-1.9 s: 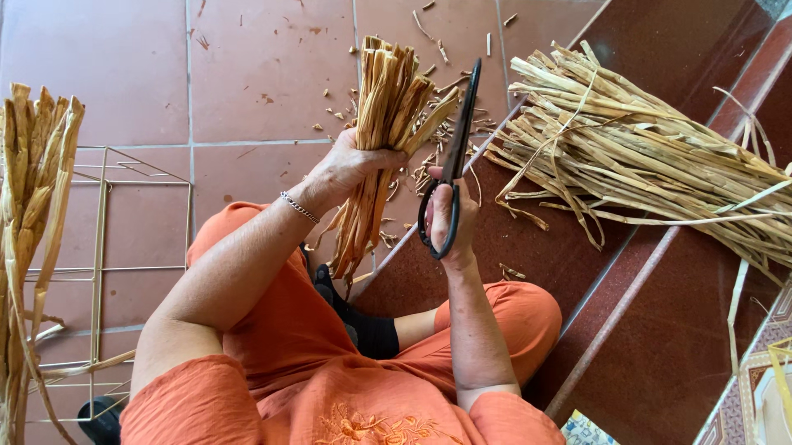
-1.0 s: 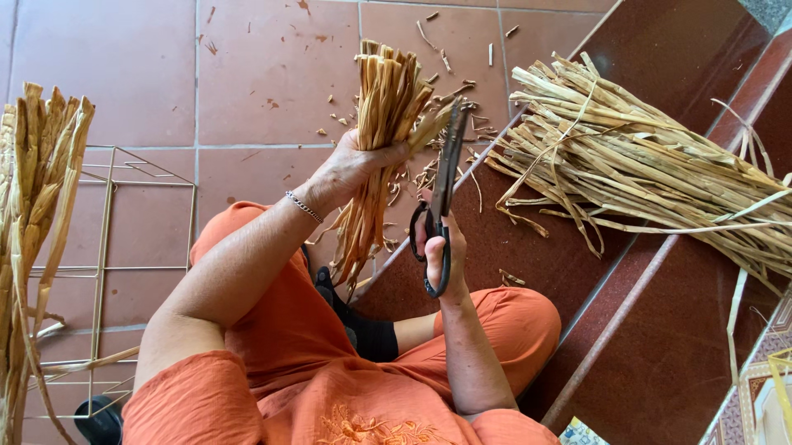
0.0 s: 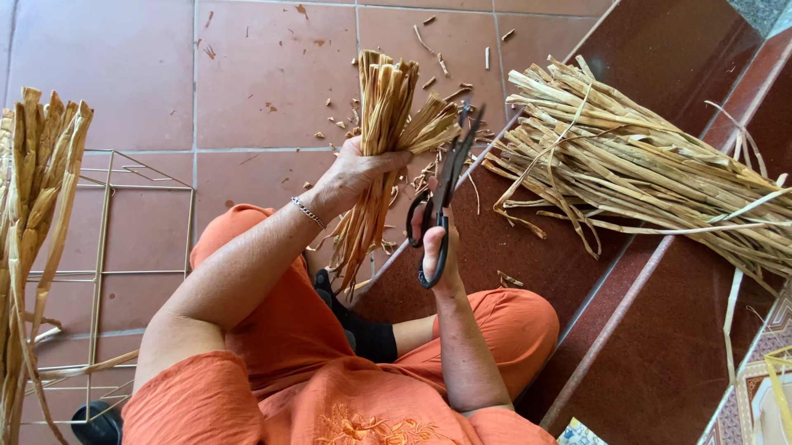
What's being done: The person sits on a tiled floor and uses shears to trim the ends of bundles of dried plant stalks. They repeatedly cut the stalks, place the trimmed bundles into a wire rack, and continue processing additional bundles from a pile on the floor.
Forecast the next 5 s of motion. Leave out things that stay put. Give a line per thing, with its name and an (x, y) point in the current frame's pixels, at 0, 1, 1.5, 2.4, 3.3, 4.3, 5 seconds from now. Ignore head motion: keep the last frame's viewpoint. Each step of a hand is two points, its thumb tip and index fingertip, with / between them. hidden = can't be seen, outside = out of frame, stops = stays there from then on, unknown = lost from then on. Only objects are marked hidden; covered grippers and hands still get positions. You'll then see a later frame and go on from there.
thick bundle of dried stalks: (375, 164) (381, 169) (383, 172) (390, 180) (390, 176) stops
left hand: (408, 156)/(406, 155) (411, 163)/(411, 161) (412, 163)/(412, 162) (416, 190)/(422, 183) (417, 158)/(419, 164) (414, 160)/(413, 153) (416, 165)/(416, 161)
right hand: (435, 230)/(431, 182) (431, 211)/(430, 184) (427, 222)/(427, 193) (427, 213)/(423, 195) (456, 228)/(423, 196) (445, 222)/(429, 190) (440, 212)/(434, 187)

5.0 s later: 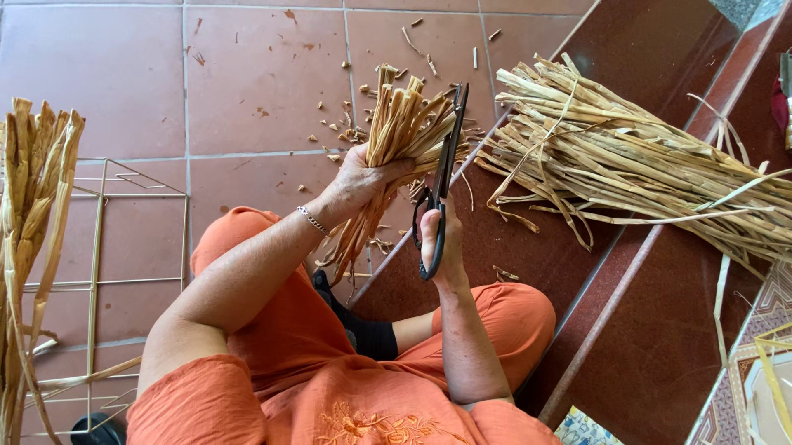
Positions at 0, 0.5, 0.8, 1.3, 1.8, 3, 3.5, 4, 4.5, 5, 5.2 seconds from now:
black metal shears: (441, 188) (442, 188) (429, 194) (429, 191) (455, 196) (449, 201) (440, 193) (449, 195) (465, 201) (441, 195) (444, 193)
thick bundle of dried stalks: (381, 173) (382, 173) (384, 174) (385, 183) (383, 172) (387, 175) (387, 179) (388, 178) (388, 171) (395, 169) (397, 169)
left hand: (408, 165)/(409, 161) (413, 165)/(412, 163) (416, 170)/(416, 164) (415, 195)/(420, 180) (412, 174)/(415, 155) (409, 182)/(416, 173) (410, 195)/(412, 189) (418, 190)/(415, 179) stops
right hand: (433, 210)/(427, 186) (433, 209)/(423, 196) (427, 220)/(419, 188) (418, 217)/(423, 187) (446, 218)/(435, 192) (437, 232)/(431, 194) (425, 224)/(436, 179) (441, 225)/(431, 194) (452, 232)/(440, 194) (424, 220)/(440, 184) (424, 216)/(444, 181)

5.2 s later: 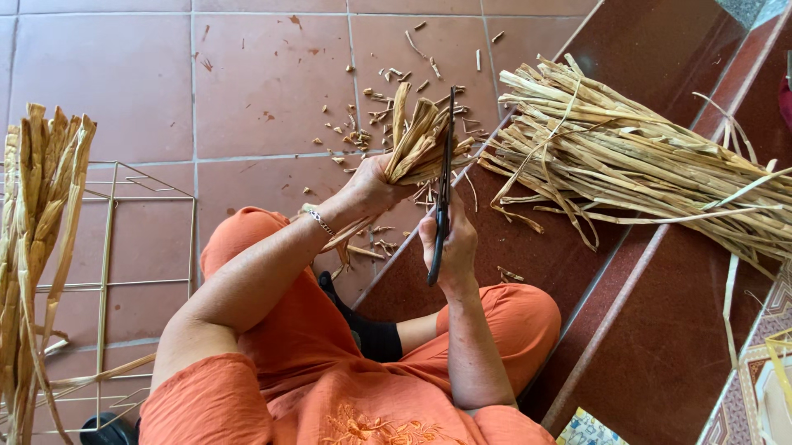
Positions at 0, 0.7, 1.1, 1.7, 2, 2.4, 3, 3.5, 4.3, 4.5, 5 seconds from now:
black metal shears: (443, 195) (432, 202) (427, 203) (443, 199) (439, 197) (449, 197) (440, 193) (450, 195) (447, 198) stops
left hand: (419, 187)/(416, 181) (417, 193)/(416, 184) (415, 196)/(416, 184) (418, 200)/(422, 191) (416, 203)/(420, 193) (418, 195)/(422, 182) (418, 172)/(409, 156) (413, 173)/(407, 155) (416, 186)/(417, 164) (414, 188)/(417, 169) (404, 189)/(415, 170)
right hand: (423, 219)/(443, 184) (416, 234)/(424, 197) (410, 229)/(427, 194) (426, 225)/(435, 191) (424, 220)/(435, 192) (430, 221)/(433, 196) (416, 216)/(444, 183) (433, 223)/(431, 196) (437, 223)/(439, 192) (416, 229)/(444, 190) (424, 223)/(442, 189)

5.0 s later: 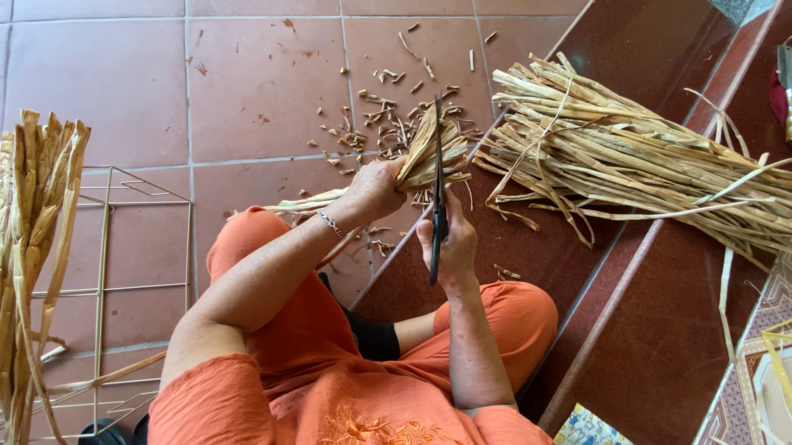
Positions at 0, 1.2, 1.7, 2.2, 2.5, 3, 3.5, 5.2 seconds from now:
black metal shears: (438, 195) (443, 194) (443, 192) (443, 196) (449, 198) (442, 197) (446, 194) (440, 216)
thick bundle of dried stalks: (394, 180) (392, 174) (389, 172) (398, 177) (392, 174) (379, 174) (382, 174) outside
left hand: (400, 188)/(412, 170) (410, 182)/(417, 163) (409, 182)/(419, 164) (417, 186)/(427, 163) (413, 183)/(422, 151) (401, 181)/(414, 140) (401, 181)/(415, 138) (15, 168)/outside
right hand: (421, 222)/(439, 188) (420, 224)/(454, 185) (420, 221)/(451, 185) (428, 215)/(436, 197) (432, 228)/(433, 196) (429, 226)/(436, 190) (434, 214)/(432, 197) (426, 228)/(443, 220)

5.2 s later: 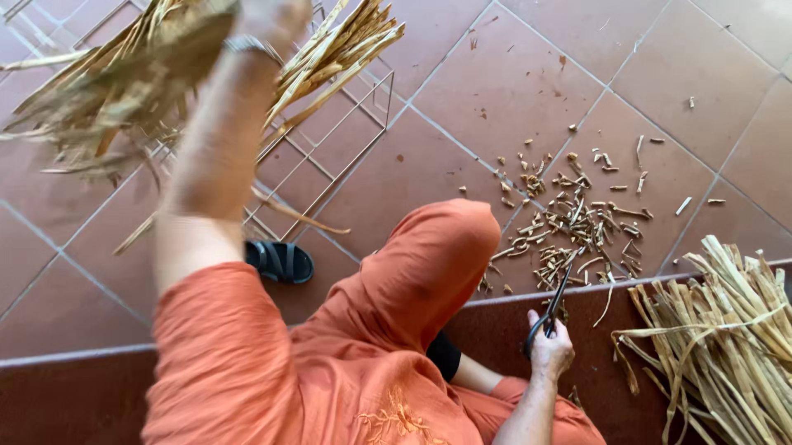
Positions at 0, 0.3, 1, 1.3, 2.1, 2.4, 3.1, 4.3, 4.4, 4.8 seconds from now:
black metal shears: (549, 315) (540, 304) (542, 294) (613, 311) (624, 370) (636, 376) stops
thick bundle of dried stalks: (173, 56) (248, 90) (240, 86) hidden hidden hidden hidden (352, 103) stops
small bunch of short dried stalks: hidden hidden hidden hidden (640, 347) (610, 326) (595, 317) (633, 294) (617, 283) (648, 295)
left hand: (318, 26)/outside (349, 44)/outside (353, 36)/outside (428, 34)/(424, 2) (621, 320)/(704, 352) (622, 299)/(629, 286) (585, 302)/(609, 305) (641, 263)/(628, 260) (635, 277)/(619, 264) (625, 297)/(631, 281)
right hand: (531, 315)/(549, 320) (521, 310)/(542, 316) (516, 302)/(539, 304) (554, 302)/(577, 303) (543, 345)/(561, 329) (558, 328)/(568, 328) (594, 328)/(584, 325) (630, 318)/(626, 313) (607, 297)/(604, 291) (657, 311)/(637, 273)

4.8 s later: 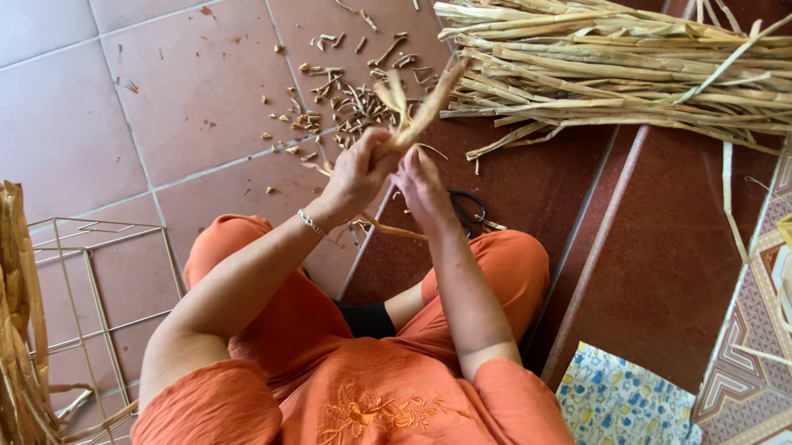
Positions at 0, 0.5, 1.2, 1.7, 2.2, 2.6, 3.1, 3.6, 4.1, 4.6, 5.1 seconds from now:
small bunch of short dried stalks: (402, 138) (412, 158) (388, 165) (391, 169) (397, 183) (372, 158) (349, 148) (350, 153) (351, 153) (383, 160) (380, 160)
handful of long dried stalks: hidden hidden hidden hidden hidden (577, 116) (567, 113) (556, 119) (544, 124) (462, 173) (450, 178)
left hand: (396, 156)/(386, 141) (395, 150)/(386, 127) (381, 122)/(386, 119) (385, 123)/(393, 128) (402, 153)/(412, 164) (380, 124)/(396, 133) (376, 128)/(372, 120) (377, 136)/(380, 135) (381, 136)/(382, 132) (415, 133)/(419, 131) (410, 132)/(409, 136)
right hand: (410, 145)/(381, 133) (418, 144)/(401, 132) (391, 162)/(378, 157) (407, 151)/(392, 139) (394, 165)/(383, 180) (362, 203)/(354, 189) (511, 134)/(501, 113) (492, 133)/(496, 118) (474, 114)/(480, 117) (422, 139)/(420, 133) (426, 152)/(421, 148)

